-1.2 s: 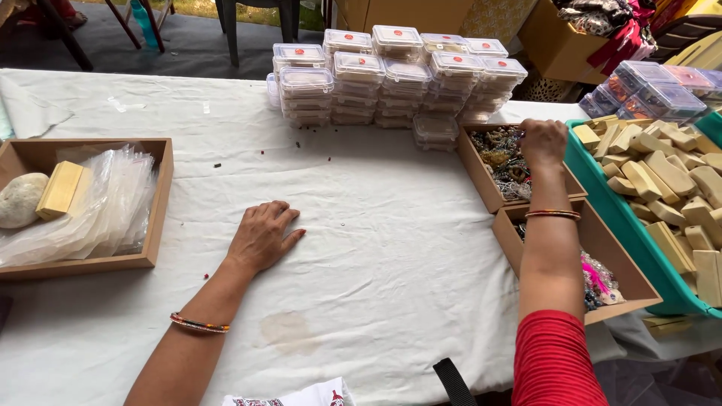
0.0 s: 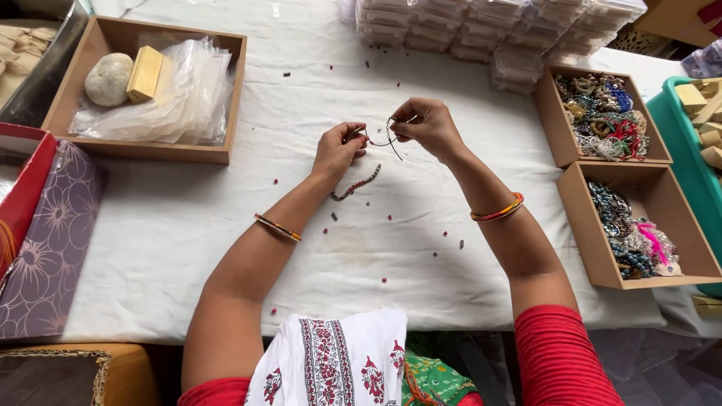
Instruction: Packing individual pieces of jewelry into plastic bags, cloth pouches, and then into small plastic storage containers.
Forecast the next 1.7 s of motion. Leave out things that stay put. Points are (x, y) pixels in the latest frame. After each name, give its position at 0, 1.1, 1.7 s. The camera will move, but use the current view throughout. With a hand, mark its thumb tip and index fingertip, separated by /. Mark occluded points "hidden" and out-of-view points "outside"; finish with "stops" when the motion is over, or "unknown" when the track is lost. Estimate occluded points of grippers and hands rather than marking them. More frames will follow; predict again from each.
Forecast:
dark beaded string bracelet: (384, 142) (396, 121) hidden
left hand: (362, 136)/(366, 127) (387, 163)/(386, 151) (385, 152)/(384, 144)
right hand: (392, 123)/(393, 117) (424, 99)/(424, 95) (608, 71)/(654, 35)

